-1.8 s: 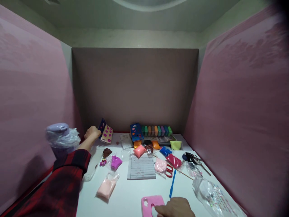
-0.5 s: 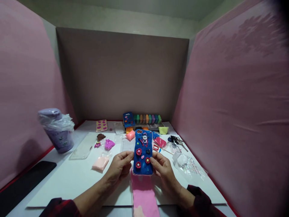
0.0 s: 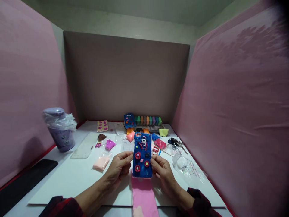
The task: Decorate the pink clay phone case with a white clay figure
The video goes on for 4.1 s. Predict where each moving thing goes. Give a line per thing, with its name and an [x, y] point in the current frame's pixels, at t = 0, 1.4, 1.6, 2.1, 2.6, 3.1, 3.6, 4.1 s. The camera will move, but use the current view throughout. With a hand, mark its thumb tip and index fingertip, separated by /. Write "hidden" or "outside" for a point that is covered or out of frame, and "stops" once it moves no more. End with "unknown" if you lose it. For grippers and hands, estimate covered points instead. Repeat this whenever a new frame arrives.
blue phone case with clay figure and flowers: [142, 155] [141, 160] stops
left hand: [135, 154]/[137, 156] [133, 155]/[135, 160] [133, 155]/[136, 159] [133, 157]/[135, 161] [133, 157]/[134, 161] [133, 156]/[135, 160] [133, 157]/[136, 162] [134, 157]/[136, 162]
right hand: [151, 158]/[148, 161] [150, 159]/[151, 166] stops

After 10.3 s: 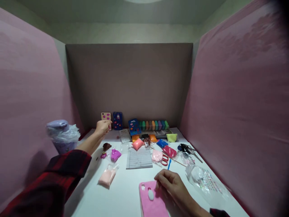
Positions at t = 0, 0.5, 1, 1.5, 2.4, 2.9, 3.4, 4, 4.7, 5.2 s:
pink clay phone case: [153, 202] [153, 202] [153, 202] [153, 202] [156, 214] outside outside outside stops
right hand: [156, 173]/[156, 182] [160, 175]/[161, 183] [160, 177]/[162, 185] [158, 181]/[160, 178] [158, 187]/[157, 179] [168, 203]/[157, 190] outside/[152, 203] [167, 216]/[151, 202] outside/[151, 201] outside/[151, 201]

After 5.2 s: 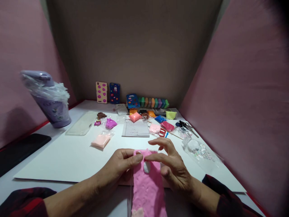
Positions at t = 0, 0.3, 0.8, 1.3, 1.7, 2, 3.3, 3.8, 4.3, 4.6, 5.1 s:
left hand: [144, 153]/[144, 166] [145, 154]/[141, 166] [144, 154]/[140, 167] [145, 153]/[141, 167] [145, 153]/[141, 168] [144, 154]/[138, 167] [144, 154]/[143, 167] stops

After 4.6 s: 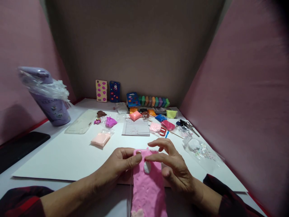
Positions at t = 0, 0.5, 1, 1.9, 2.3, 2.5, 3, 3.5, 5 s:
left hand: [144, 155]/[143, 166] [144, 154]/[143, 167] [144, 154]/[140, 168] [144, 152]/[141, 166] [143, 153]/[137, 167] [145, 153]/[136, 167] [145, 153]/[136, 167] [144, 154]/[139, 165] [146, 153]/[142, 167]
right hand: [166, 175]/[146, 160] [165, 174]/[146, 160] [165, 175]/[146, 163] [167, 175]/[147, 162] [167, 173]/[147, 162] [169, 173]/[148, 162] [169, 173]/[147, 161] [170, 170]/[149, 162] [164, 174]/[147, 164]

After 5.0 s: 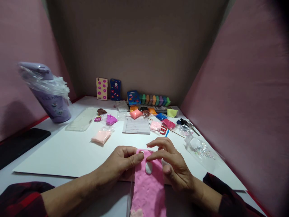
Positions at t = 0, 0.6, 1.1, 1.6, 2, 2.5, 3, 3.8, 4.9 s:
blue sculpting tool: [167, 134] [167, 134] [167, 134] [167, 134] [167, 134] [167, 134] [167, 134] [159, 142] [174, 150]
left hand: [146, 151]/[142, 165] [145, 152]/[138, 164] stops
right hand: [165, 171]/[147, 162] [164, 171]/[147, 162] [166, 168]/[150, 161] [167, 168]/[150, 160] [168, 166]/[151, 158] [168, 166]/[150, 159] [167, 144]/[165, 146] [166, 140]/[165, 146] [165, 154]/[162, 152]

